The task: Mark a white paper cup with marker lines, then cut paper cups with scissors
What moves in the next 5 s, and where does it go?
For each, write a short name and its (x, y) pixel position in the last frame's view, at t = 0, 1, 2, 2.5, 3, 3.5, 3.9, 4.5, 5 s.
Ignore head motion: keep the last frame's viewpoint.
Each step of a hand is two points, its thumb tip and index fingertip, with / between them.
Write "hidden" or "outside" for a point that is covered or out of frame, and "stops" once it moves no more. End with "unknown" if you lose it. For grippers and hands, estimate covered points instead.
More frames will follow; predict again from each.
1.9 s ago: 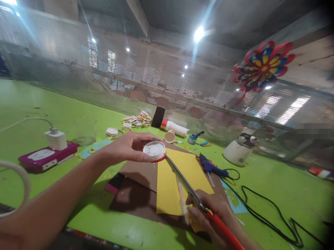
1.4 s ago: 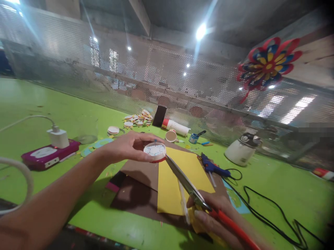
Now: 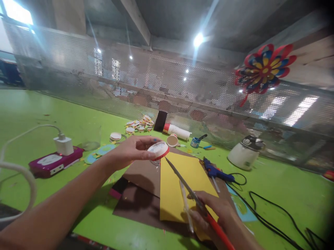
trimmed red and white paper cup: (158, 151) (162, 152) stops
large red-handled scissors: (201, 206) (199, 205) (199, 203) (200, 203) (202, 201) (202, 201) (202, 200) stops
left hand: (156, 158)/(164, 145) (162, 162)/(167, 145) (164, 161)/(168, 147) (166, 163)/(170, 149) (165, 169)/(170, 142) (165, 170)/(170, 142) (165, 169)/(171, 143) (170, 166)/(172, 146) (168, 164)/(171, 147)
right hand: (192, 210)/(188, 208) (191, 208)/(190, 203) (192, 208)/(191, 194) (196, 208)/(193, 192) (197, 206)/(194, 196) (199, 207)/(195, 195) (200, 208)/(194, 193) (199, 205)/(196, 193) (202, 204)/(195, 191)

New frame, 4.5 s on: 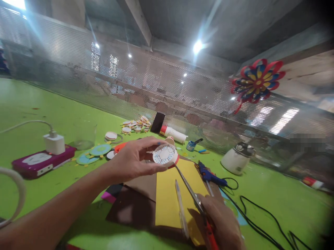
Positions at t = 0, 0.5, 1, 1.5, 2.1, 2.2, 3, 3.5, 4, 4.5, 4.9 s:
trimmed red and white paper cup: (165, 156) (164, 156) (162, 155) (162, 155) (152, 145) (156, 146) (168, 159) stops
left hand: (171, 171)/(173, 150) (169, 169)/(171, 151) (164, 168)/(168, 148) (163, 169)/(168, 151) (154, 158)/(159, 142) (154, 159)/(160, 140) (168, 173)/(172, 150) (169, 173)/(171, 151) stops
right hand: (195, 210)/(193, 198) (198, 209)/(191, 195) (195, 213)/(192, 207) (199, 209)/(190, 194) (198, 206)/(191, 195) (198, 205)/(191, 195) (192, 208)/(188, 206) (192, 208)/(187, 207) (193, 209)/(189, 207) (193, 210)/(188, 203) (196, 209)/(189, 201)

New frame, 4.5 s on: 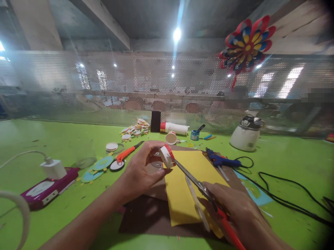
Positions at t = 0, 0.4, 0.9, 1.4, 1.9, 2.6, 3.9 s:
left hand: (172, 170)/(167, 148) (171, 170)/(167, 148) (170, 168)/(167, 148) (171, 169)/(168, 148) (171, 169)/(168, 147) (171, 168)/(168, 148) (168, 164)/(165, 145)
right hand: (207, 201)/(200, 195) (209, 200)/(200, 192) (212, 200)/(201, 190) (212, 200)/(203, 196) (213, 200)/(207, 204) (212, 201)/(203, 199) (212, 196)/(204, 196)

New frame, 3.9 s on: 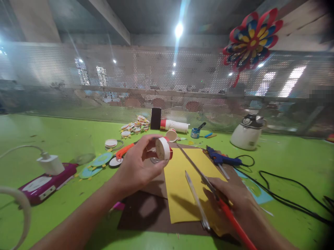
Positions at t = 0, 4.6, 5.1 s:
trimmed red and white paper cup: (164, 149) (156, 155) (161, 160)
left hand: (168, 161)/(165, 141) (156, 150)/(161, 152) (157, 159)/(173, 149)

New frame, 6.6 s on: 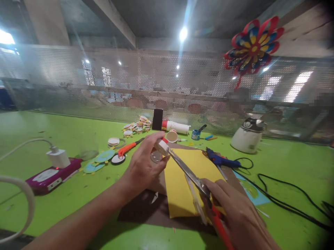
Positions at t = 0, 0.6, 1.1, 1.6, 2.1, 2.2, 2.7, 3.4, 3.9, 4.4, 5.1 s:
trimmed red and white paper cup: (162, 147) (163, 147) (165, 149) (165, 150) (166, 151) stops
left hand: (167, 156)/(166, 135) (166, 155)/(166, 136) (168, 159)/(168, 137) (168, 160)/(169, 138) (170, 161)/(169, 139) (171, 162)/(170, 140) (171, 161)/(169, 139) (171, 161)/(169, 139) (171, 161)/(169, 140) (171, 160)/(170, 139) (172, 162)/(172, 142)

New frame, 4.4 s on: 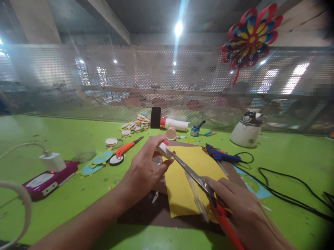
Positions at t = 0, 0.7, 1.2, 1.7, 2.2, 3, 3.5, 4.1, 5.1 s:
large red-handled scissors: (209, 190) (210, 191) (210, 193) (218, 188) (214, 187) (205, 183) (206, 184) stops
left hand: (170, 158)/(168, 137) (171, 160)/(169, 139) (169, 161)/(170, 139) (167, 159)/(165, 138) (169, 157)/(162, 139) (169, 157)/(162, 139) (168, 158)/(165, 140) (171, 159)/(167, 143) (170, 160)/(169, 144)
right hand: (213, 196)/(201, 183) (215, 198)/(200, 185) (209, 200)/(199, 193) (212, 188)/(203, 185) (209, 190)/(200, 183) (216, 194)/(203, 178) (218, 194)/(203, 177) (217, 193)/(204, 177) (215, 193)/(205, 177)

